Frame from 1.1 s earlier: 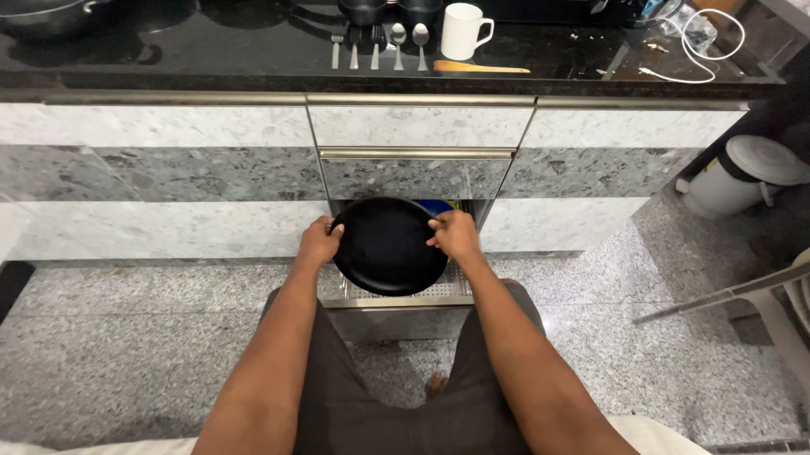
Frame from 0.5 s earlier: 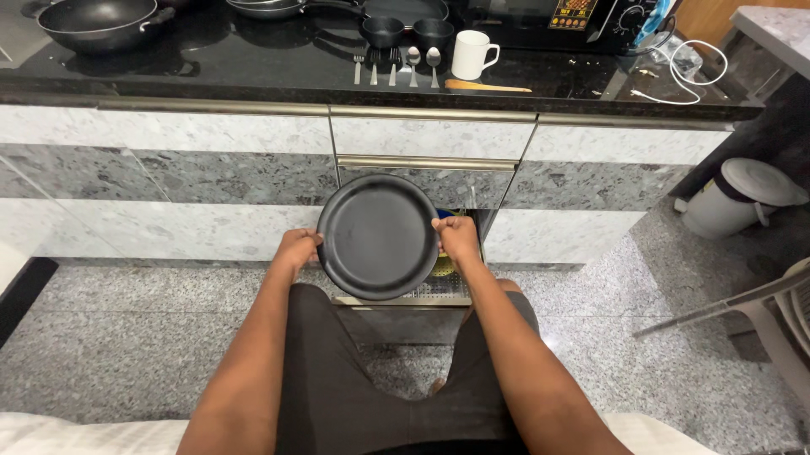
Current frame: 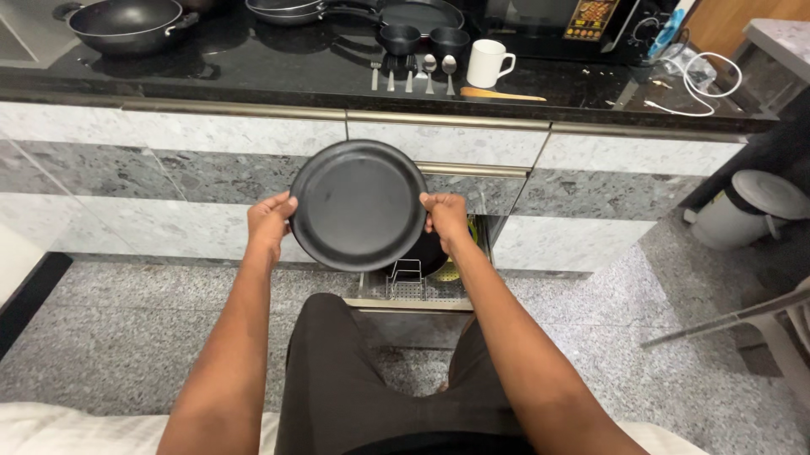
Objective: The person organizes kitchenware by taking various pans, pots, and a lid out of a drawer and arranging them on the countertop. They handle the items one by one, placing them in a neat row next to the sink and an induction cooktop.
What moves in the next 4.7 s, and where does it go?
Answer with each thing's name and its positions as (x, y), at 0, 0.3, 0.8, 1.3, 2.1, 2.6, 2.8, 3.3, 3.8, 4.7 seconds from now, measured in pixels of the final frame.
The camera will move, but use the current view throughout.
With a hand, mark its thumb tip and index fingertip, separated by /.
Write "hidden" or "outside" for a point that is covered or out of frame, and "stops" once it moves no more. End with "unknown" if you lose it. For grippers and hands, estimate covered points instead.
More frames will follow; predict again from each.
round black plate: (358, 205) (342, 176) (290, 116) (265, 91) (273, 90) (276, 74) stops
left hand: (294, 200)/(295, 193) (269, 173)/(274, 165) (210, 125)/(222, 118) (205, 94)/(220, 99) (223, 92)/(222, 109) (246, 79)/(239, 96) (248, 79)/(242, 97) (249, 77)/(240, 97) (239, 92)/(238, 95) (252, 104)/(244, 97)
right hand: (423, 194)/(420, 209) (409, 168)/(408, 185) (356, 113)/(361, 125) (326, 92)/(324, 96) (333, 96)/(336, 100) (327, 91)/(327, 98) (324, 90)/(328, 95) (323, 89)/(335, 90) (325, 93)/(337, 79) (327, 123)/(321, 116)

